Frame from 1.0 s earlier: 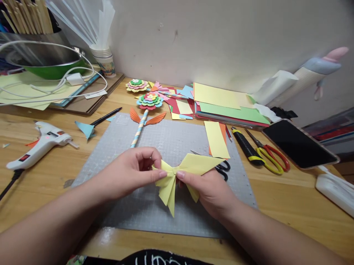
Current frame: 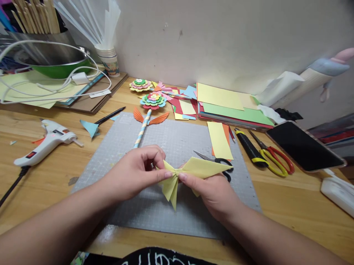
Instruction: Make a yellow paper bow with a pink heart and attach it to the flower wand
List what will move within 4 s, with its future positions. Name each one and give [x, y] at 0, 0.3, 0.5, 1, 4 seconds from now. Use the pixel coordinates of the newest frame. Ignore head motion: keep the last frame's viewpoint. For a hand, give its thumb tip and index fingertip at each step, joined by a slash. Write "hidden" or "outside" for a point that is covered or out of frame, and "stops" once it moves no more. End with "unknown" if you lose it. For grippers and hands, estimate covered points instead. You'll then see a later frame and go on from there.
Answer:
yellow paper bow: [178, 177] [186, 164] [186, 165] [184, 167] [185, 161]
left hand: [174, 173]/[162, 172] [171, 160]/[169, 161] [172, 165]/[168, 168] [172, 161]/[167, 168] unknown
right hand: [178, 174]/[177, 174] [188, 163]/[188, 170] [187, 164]/[187, 171] [185, 166]/[183, 166] [187, 158]/[184, 162]

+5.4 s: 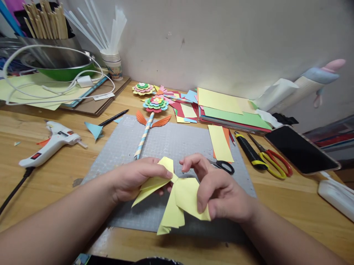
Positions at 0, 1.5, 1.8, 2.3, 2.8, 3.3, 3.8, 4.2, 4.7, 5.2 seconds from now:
yellow paper bow: [174, 188] [178, 177] [179, 177] [177, 173] [174, 177] [173, 176] [176, 163] [171, 191] [174, 191] [175, 193]
left hand: [177, 176]/[176, 180] [184, 172]/[178, 177] [184, 173]/[178, 177] [179, 166]/[177, 171] [174, 167]/[175, 171] [177, 168]/[177, 172] [178, 161]/[172, 163] [178, 165]/[172, 168] [177, 167]/[172, 171] [173, 170]/[173, 172]
right hand: [206, 212]/[201, 214] [190, 170]/[192, 178] [189, 170]/[191, 178] [189, 173]/[190, 161] [198, 190]/[195, 184] [188, 181]/[186, 185] [190, 159]/[186, 162] [179, 174]/[183, 179] [182, 172]/[184, 175] [186, 174]/[183, 175]

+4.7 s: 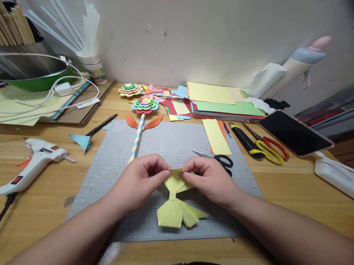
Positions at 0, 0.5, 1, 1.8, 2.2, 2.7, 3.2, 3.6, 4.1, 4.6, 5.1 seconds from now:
yellow paper bow: [173, 198] [174, 200] [176, 168] [170, 172] [170, 170] [175, 175] [175, 176] [174, 173] [174, 172] [166, 166] [167, 169]
left hand: [173, 172]/[169, 176] [170, 175]/[170, 178] [172, 163]/[167, 155] [171, 165]/[167, 163] [173, 166]/[164, 171] [178, 173]/[172, 178] [180, 174]/[173, 179] [178, 172]/[169, 177] [179, 172]/[173, 174] [171, 164]/[162, 174] [175, 168]/[168, 171]
right hand: [179, 176]/[182, 178] [185, 176]/[180, 179] [194, 159]/[192, 156] [188, 168]/[187, 173] [185, 181]/[187, 181] [188, 175]/[192, 179] [186, 173]/[190, 180] [185, 174]/[188, 166] [181, 171]/[184, 178] [185, 164]/[179, 168] [185, 169]/[186, 166]

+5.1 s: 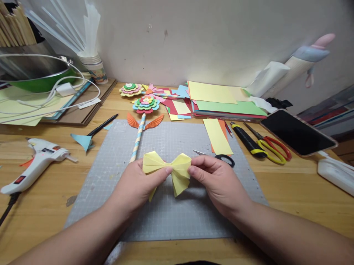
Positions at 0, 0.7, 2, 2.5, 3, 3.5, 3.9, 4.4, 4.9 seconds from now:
left hand: [176, 168]/[169, 170] [179, 170]/[174, 173] [172, 164]/[166, 170] [177, 171]/[170, 176] [172, 165]/[163, 174] [171, 162]/[160, 173] [172, 163]/[164, 171] [168, 158]/[167, 156] [126, 151]/[115, 133]
right hand: [186, 169]/[186, 166] [186, 165]/[191, 170] [185, 171]/[189, 177] [190, 165]/[193, 176] [187, 172]/[194, 182] [187, 174]/[192, 179] [187, 173]/[192, 178] [186, 162]/[188, 148] [182, 174]/[177, 162]

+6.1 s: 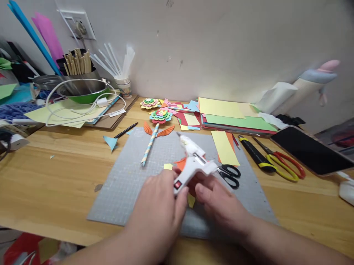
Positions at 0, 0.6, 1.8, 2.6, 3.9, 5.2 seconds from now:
yellow paper bow: [178, 183] [179, 179] [177, 172] [180, 166] [174, 164] [167, 175]
white hot glue gun: [192, 163] [198, 162] [200, 161] [202, 161] [198, 162] [195, 170]
left hand: [178, 190]/[175, 186] [174, 173]/[174, 170] [168, 169]/[168, 177] [174, 163]/[177, 162] [166, 148]/[164, 151] [169, 149]/[166, 151]
right hand: [192, 191]/[181, 170] [195, 163]/[189, 163] [197, 163]/[191, 165] [202, 166]/[191, 157] [201, 169]/[191, 156] [199, 182]/[182, 181]

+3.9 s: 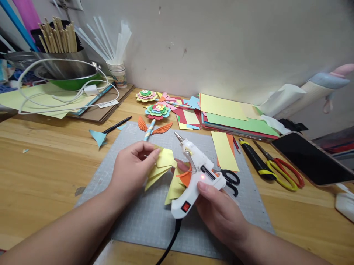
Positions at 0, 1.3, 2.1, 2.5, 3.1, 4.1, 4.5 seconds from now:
yellow paper bow: [168, 171] [159, 184] [159, 184] [159, 185] [159, 185] [180, 173] [191, 188]
white hot glue gun: [197, 172] [193, 184] [192, 185] [192, 185] [193, 181] [188, 165] [188, 165]
left hand: [160, 150]/[157, 154] [163, 152]/[159, 154] [162, 152]/[159, 155] [162, 152]/[159, 154] [162, 153]/[160, 155] [161, 155]/[151, 161] [172, 169]/[179, 157]
right hand: [198, 180]/[187, 163] [197, 199]/[176, 194] [196, 198]/[175, 195] [196, 198]/[176, 195] [196, 191]/[177, 186] [191, 192]/[186, 172] [194, 173]/[196, 178]

